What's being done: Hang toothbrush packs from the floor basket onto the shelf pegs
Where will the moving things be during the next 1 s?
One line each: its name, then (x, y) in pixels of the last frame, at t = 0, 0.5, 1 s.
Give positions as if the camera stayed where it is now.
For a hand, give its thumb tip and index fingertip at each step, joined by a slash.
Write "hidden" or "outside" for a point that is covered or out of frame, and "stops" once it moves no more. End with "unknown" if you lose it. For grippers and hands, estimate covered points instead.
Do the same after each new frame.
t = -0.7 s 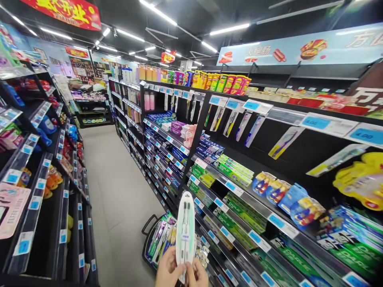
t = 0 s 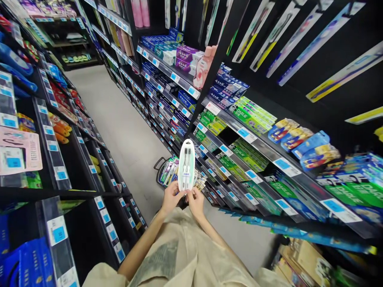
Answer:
white and mint oval twin toothbrush pack: (187, 166) (184, 170) (171, 175)
left hand: (186, 191)/(183, 184) (183, 189)/(181, 175) (166, 180)/(182, 179)
right hand: (187, 189)/(186, 195) (182, 198)/(183, 199) (176, 201)/(174, 198)

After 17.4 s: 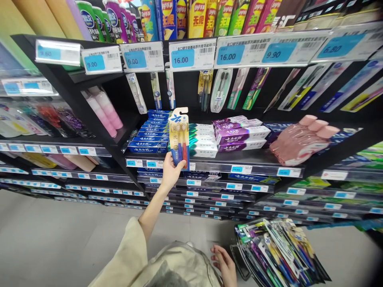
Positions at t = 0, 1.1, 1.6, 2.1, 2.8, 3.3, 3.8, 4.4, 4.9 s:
gold twin pack with blue and red toothbrushes: (179, 139) (177, 101) (177, 106) (177, 115) (169, 109) (179, 104) (177, 103) (180, 100) (187, 105)
left hand: (186, 160)/(178, 155) (186, 134)/(176, 125) (184, 136)/(169, 113) (180, 142)/(164, 114) (178, 132)/(156, 106) (185, 129)/(165, 101) (183, 127)/(162, 98) (192, 119)/(168, 90) (198, 114)/(176, 78)

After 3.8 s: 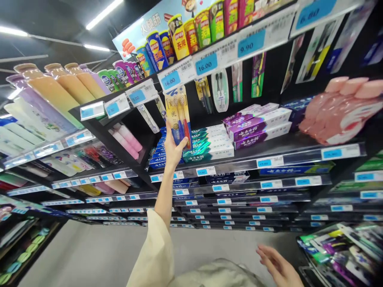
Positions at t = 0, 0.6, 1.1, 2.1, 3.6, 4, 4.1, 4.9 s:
gold twin pack with blue and red toothbrushes: (178, 116) (180, 113) (187, 115) hidden hidden hidden hidden hidden
left hand: (189, 135)/(165, 117) (195, 126)/(168, 108) (197, 120)/(172, 98) unknown
right hand: (257, 242)/(254, 237) (168, 108)/(174, 83) (169, 103)/(180, 80) unknown

